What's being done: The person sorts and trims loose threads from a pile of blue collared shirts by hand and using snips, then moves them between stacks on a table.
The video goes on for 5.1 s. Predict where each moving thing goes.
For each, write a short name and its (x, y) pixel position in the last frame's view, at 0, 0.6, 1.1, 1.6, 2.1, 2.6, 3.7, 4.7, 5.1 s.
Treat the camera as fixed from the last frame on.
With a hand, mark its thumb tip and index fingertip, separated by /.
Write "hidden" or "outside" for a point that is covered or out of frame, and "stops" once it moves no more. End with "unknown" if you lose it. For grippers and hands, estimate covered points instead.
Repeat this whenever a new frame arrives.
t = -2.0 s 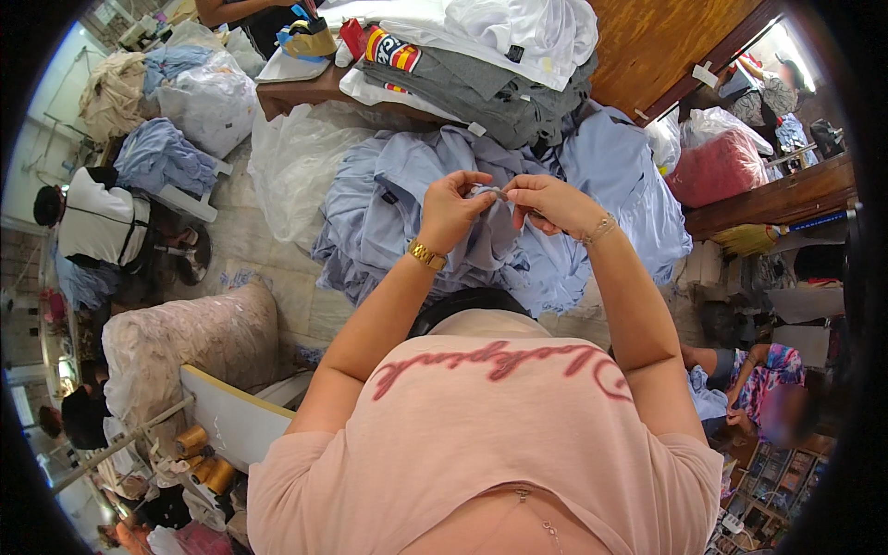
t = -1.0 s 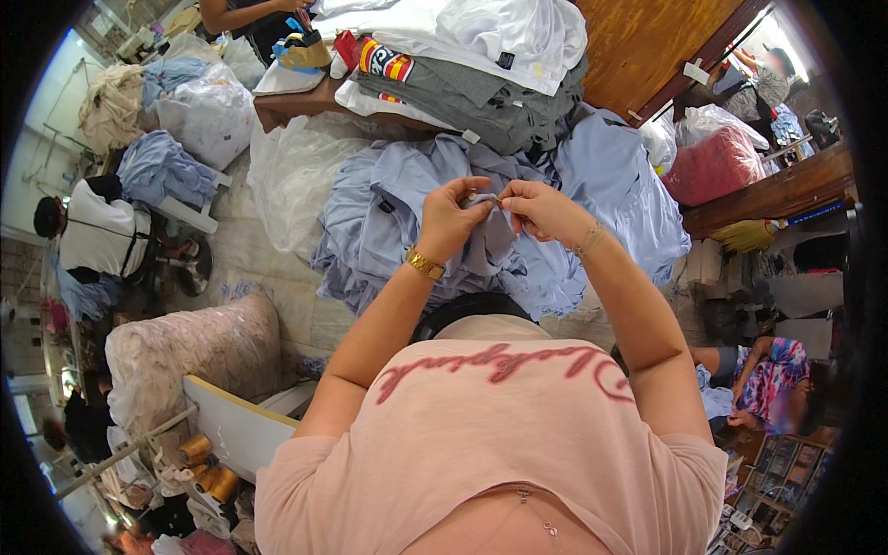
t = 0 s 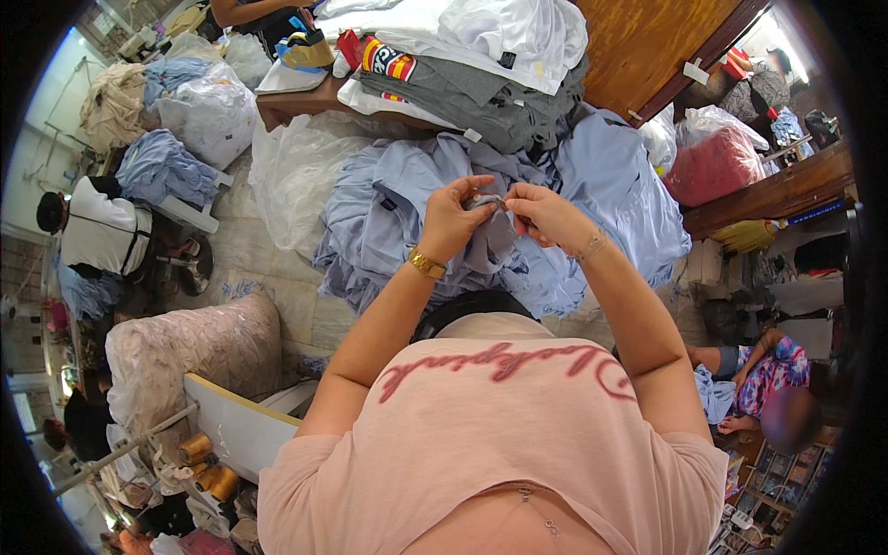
light blue collared shirt: (484, 243) (486, 239) (483, 237) (482, 244) (493, 248) (495, 247) (504, 250) stops
thread snips: (520, 216) (523, 191) (519, 191) (515, 190) (532, 200) (536, 197) (552, 235) (545, 240) (549, 208)
left hand: (494, 209)/(491, 182) (491, 205)/(490, 189) (487, 203)/(482, 187) (493, 211)/(477, 197) (505, 211)/(495, 205) (504, 213)/(496, 207) (509, 219)/(511, 213) (510, 227)/(511, 222) (506, 229)/(504, 223)
right hand: (510, 204)/(506, 211) (505, 196)/(504, 193) (495, 193)/(499, 188) (496, 198)/(502, 197) (511, 197)/(516, 198) (516, 194)/(512, 203) (536, 213)/(525, 231) (533, 221)/(529, 241) (529, 210)/(527, 213)

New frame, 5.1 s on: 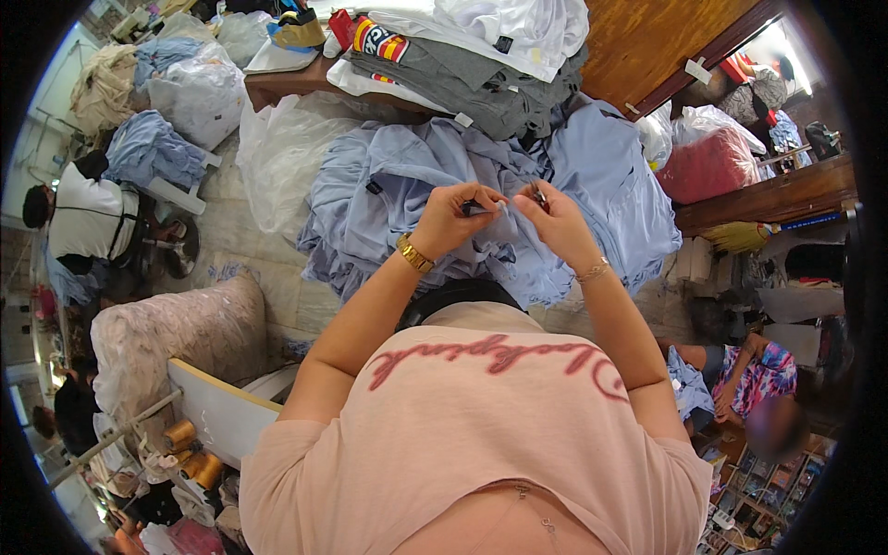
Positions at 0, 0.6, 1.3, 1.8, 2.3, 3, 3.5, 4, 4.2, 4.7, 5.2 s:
light blue collared shirt: (491, 239) (485, 248) (484, 242) (489, 242) (492, 243) (493, 243) (494, 244) (495, 245) (494, 244) (491, 244) (479, 254)
thread snips: (540, 197) (525, 199) (541, 236) (539, 233) hidden hidden hidden hidden hidden hidden hidden
right hand: (519, 198)/(517, 202) (502, 201)/(505, 207) (525, 207)/(510, 216) (524, 215)/(515, 231) (524, 214)/(518, 232) (520, 218)/(517, 234) (527, 219)/(522, 237) (527, 221)/(524, 236) (527, 220)/(523, 236) (516, 225)/(515, 234) (497, 236)/(511, 223)

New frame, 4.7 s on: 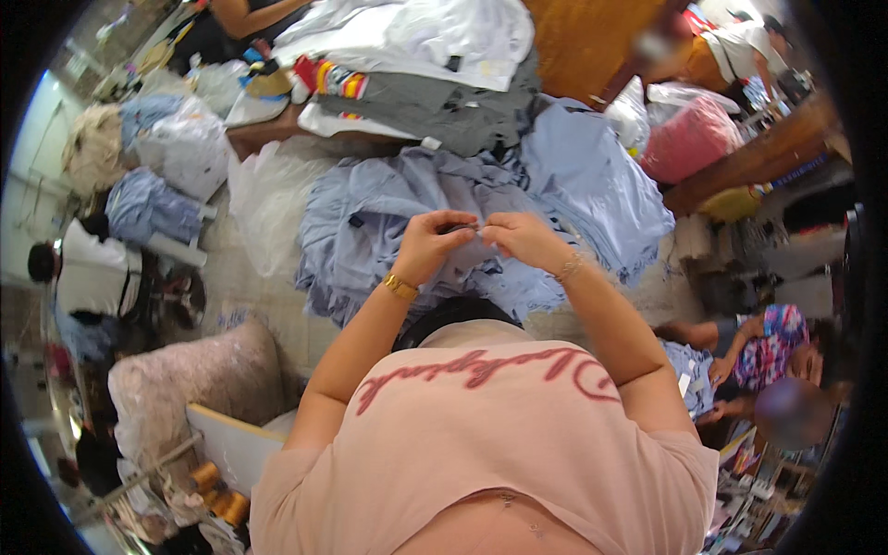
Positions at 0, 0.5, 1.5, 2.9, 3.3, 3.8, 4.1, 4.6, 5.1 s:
light blue collared shirt: (466, 257) (421, 259) (387, 281) (468, 242) (466, 245) (463, 263) stops
thread snips: hidden hidden (443, 249) (480, 180) (503, 206) (494, 221) (503, 256) (494, 247) (496, 248)
left hand: (467, 235)/(471, 222) (453, 228)/(458, 223) (427, 241)/(429, 235) (475, 215)/(464, 212) (483, 230)/(476, 220) (469, 242)/(464, 229) stops
right hand: (486, 234)/(488, 244) (469, 248)/(482, 233) (435, 250)/(442, 246) (478, 209)/(480, 197) (489, 225)/(484, 220) (486, 225)/(478, 221) (495, 232)/(478, 246) (488, 232)/(477, 250) (487, 234)/(481, 250)

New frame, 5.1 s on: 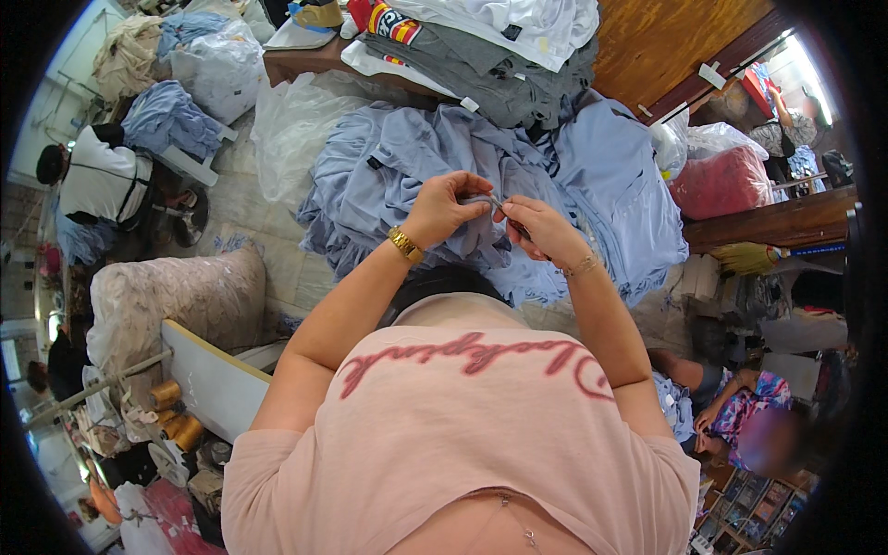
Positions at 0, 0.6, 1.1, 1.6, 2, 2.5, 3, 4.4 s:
light blue collared shirt: (475, 236) (477, 234) (409, 189) (409, 189) (409, 189) (409, 189) (409, 189) (435, 209)
thread snips: (515, 223) (519, 221) (494, 204) hidden hidden hidden hidden (494, 216)
left hand: (488, 208)/(488, 188) (490, 207)/(495, 194) (435, 176)/(432, 172) (281, 427)/(279, 428) (295, 491)/(294, 491) (278, 466)/(277, 465) (270, 421)/(262, 420) (414, 210)/(416, 198)
right hand: (510, 206)/(500, 222) (512, 202)/(503, 215) (481, 207)/(482, 195) (472, 172)/(468, 167) (486, 153)/(485, 149) (499, 151)/(500, 146) (488, 171)/(490, 165) (470, 228)/(469, 219)

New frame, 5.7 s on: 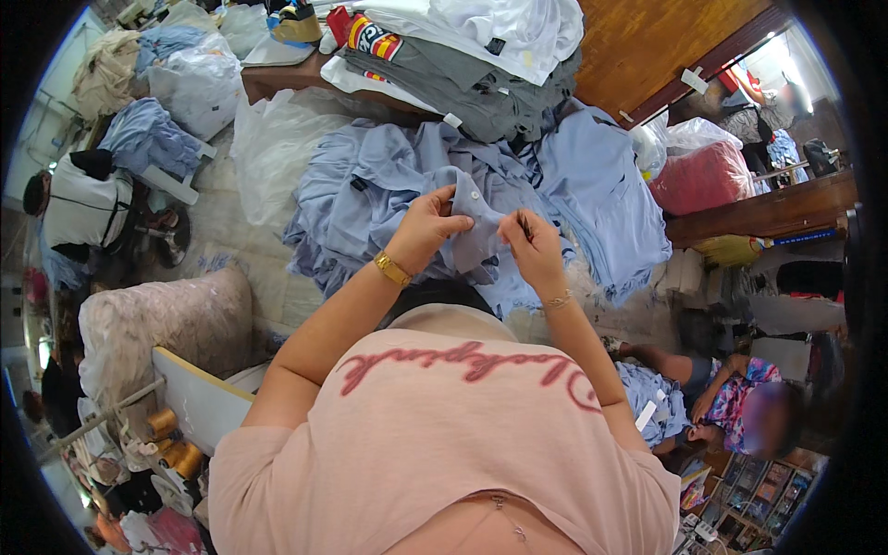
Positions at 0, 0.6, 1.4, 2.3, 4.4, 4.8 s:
light blue collared shirt: (475, 219) (467, 236) (477, 228) (454, 232) (423, 200) (421, 206)
thread snips: (524, 226) (505, 230) (532, 216) (516, 242) (492, 198) (483, 219)
left hand: (472, 223)/(475, 195) (473, 232)/(474, 204) (481, 237)/(471, 193) (439, 211)/(434, 194) (444, 219)/(440, 208) (449, 220)/(444, 211)
right hand: (501, 222)/(505, 226) (492, 224)/(495, 221) (519, 213)/(520, 212) (497, 249)/(494, 245) (460, 203)/(461, 202) (468, 217)/(470, 214)

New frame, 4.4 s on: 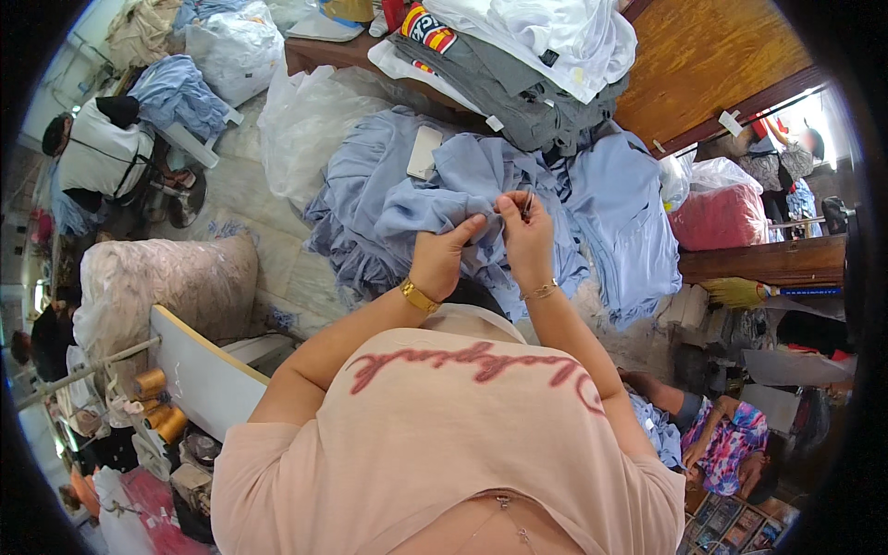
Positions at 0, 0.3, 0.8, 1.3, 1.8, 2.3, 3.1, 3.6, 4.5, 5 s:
light blue collared shirt: (455, 197) (453, 202) (457, 208) (465, 205) (462, 199) (485, 203) (476, 222) (473, 227) (487, 233) (488, 234)
thread snips: (527, 205) (517, 225) (553, 226) (529, 225) (515, 243) (508, 143) (514, 210) (508, 202) (533, 199) (532, 199)
left hand: (479, 219)/(476, 208) (483, 221)/(479, 211) (488, 232)/(484, 222) (488, 227)/(486, 215) (454, 201)/(474, 204) (478, 206)/(488, 207) (476, 203)/(455, 160) (482, 203)/(484, 189) (497, 207)/(491, 195) (499, 213)/(491, 207)
right hand: (496, 205)/(497, 204) (503, 221)/(505, 218) (526, 226)/(524, 231) (512, 215)/(515, 214) (494, 241)/(500, 232) (495, 152)/(499, 145) (496, 205)/(500, 197) (494, 196)/(495, 195) (507, 191)/(506, 205) (507, 193)/(505, 210)

